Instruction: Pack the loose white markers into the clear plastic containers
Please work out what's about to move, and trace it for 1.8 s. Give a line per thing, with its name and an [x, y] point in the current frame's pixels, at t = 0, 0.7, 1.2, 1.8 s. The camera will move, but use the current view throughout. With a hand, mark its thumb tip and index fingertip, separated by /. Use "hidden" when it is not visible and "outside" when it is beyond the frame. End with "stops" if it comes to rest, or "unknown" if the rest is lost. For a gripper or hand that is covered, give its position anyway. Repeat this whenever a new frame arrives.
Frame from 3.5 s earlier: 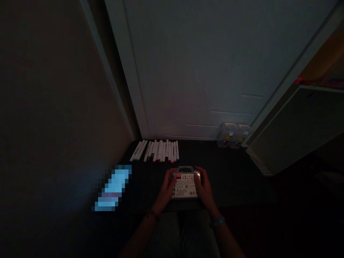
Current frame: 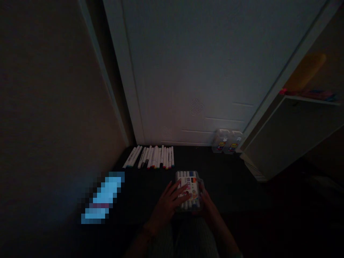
flat plastic case of markers: [188, 191] [228, 170] [228, 161] [224, 160]
left hand: [172, 202]/[190, 195] [182, 199]/[188, 187] [181, 199]/[187, 191] [181, 200]/[187, 192]
right hand: [202, 192]/[197, 184] [231, 173]/[244, 176] [222, 165]/[239, 166] [220, 166]/[225, 162]

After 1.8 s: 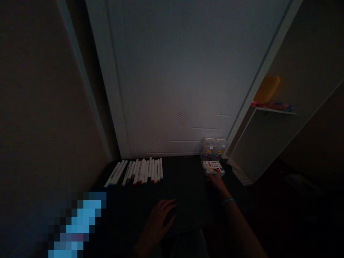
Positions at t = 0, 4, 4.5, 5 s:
flat plastic case of markers: [213, 168] [213, 166] [214, 158] [216, 159]
clear plastic container with hinged lid: [208, 148] [159, 195] [157, 196] hidden
clear plastic container with hinged lid: [219, 149] [219, 149] [219, 149] [194, 167]
left hand: [172, 216]/[177, 207] [162, 206]/[156, 197] [161, 207]/[154, 198] unknown
right hand: [209, 174]/[214, 170] [209, 171]/[211, 164] [211, 162]/[213, 157] [192, 182]/[204, 164]

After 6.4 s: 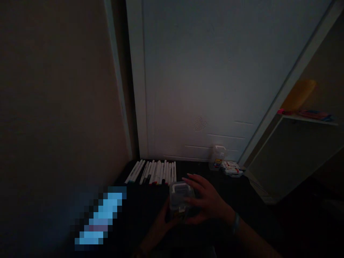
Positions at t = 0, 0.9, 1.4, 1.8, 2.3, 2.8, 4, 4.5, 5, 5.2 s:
clear plastic container with hinged lid: [181, 201] [182, 207] [183, 209] [183, 206] [182, 202] stops
white marker with blue tip: [132, 172] [132, 172] [132, 172] [132, 172] [132, 172] [132, 172] [132, 172] [132, 170] [140, 155] [161, 161]
left hand: [179, 217]/[173, 196] [181, 222]/[178, 197] [182, 226]/[180, 197] [181, 223]/[179, 198] [180, 222]/[176, 199] [181, 225]/[173, 197] [133, 173]/[132, 173] [133, 175]/[131, 174] [145, 155]/[143, 154] [167, 165]/[165, 162]
right hand: [192, 224]/[188, 199] [185, 216]/[179, 195] [194, 165]/[183, 174] [202, 190]/[185, 192] [181, 219]/[182, 204] [180, 222]/[182, 201] stops

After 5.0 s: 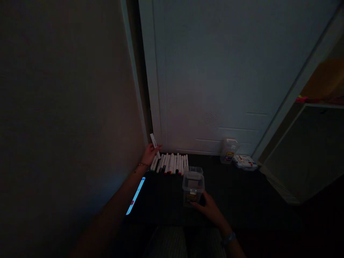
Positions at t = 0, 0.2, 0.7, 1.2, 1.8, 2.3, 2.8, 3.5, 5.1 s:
white marker with blue tip: [155, 146] [174, 149] [187, 170] [188, 179] [188, 180] [188, 184] [187, 185] [189, 176] [189, 176]
left hand: [160, 146]/[159, 146] [179, 152]/[177, 150] [190, 176]/[194, 178] [191, 185]/[192, 185] [191, 186]/[192, 186] [191, 186]/[193, 187] [191, 185]/[192, 187] [159, 159]/[163, 155] unknown

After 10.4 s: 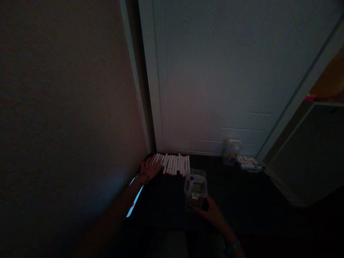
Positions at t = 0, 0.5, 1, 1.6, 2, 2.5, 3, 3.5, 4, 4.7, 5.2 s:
left hand: [160, 166]/[161, 160] [165, 167]/[164, 162] [167, 169]/[167, 163] [171, 169]/[170, 161] [171, 170]/[172, 162] [175, 171]/[175, 164] [176, 171]/[176, 164] [180, 170]/[181, 164] [182, 172]/[183, 164] [185, 175]/[188, 167] [185, 175]/[191, 167]

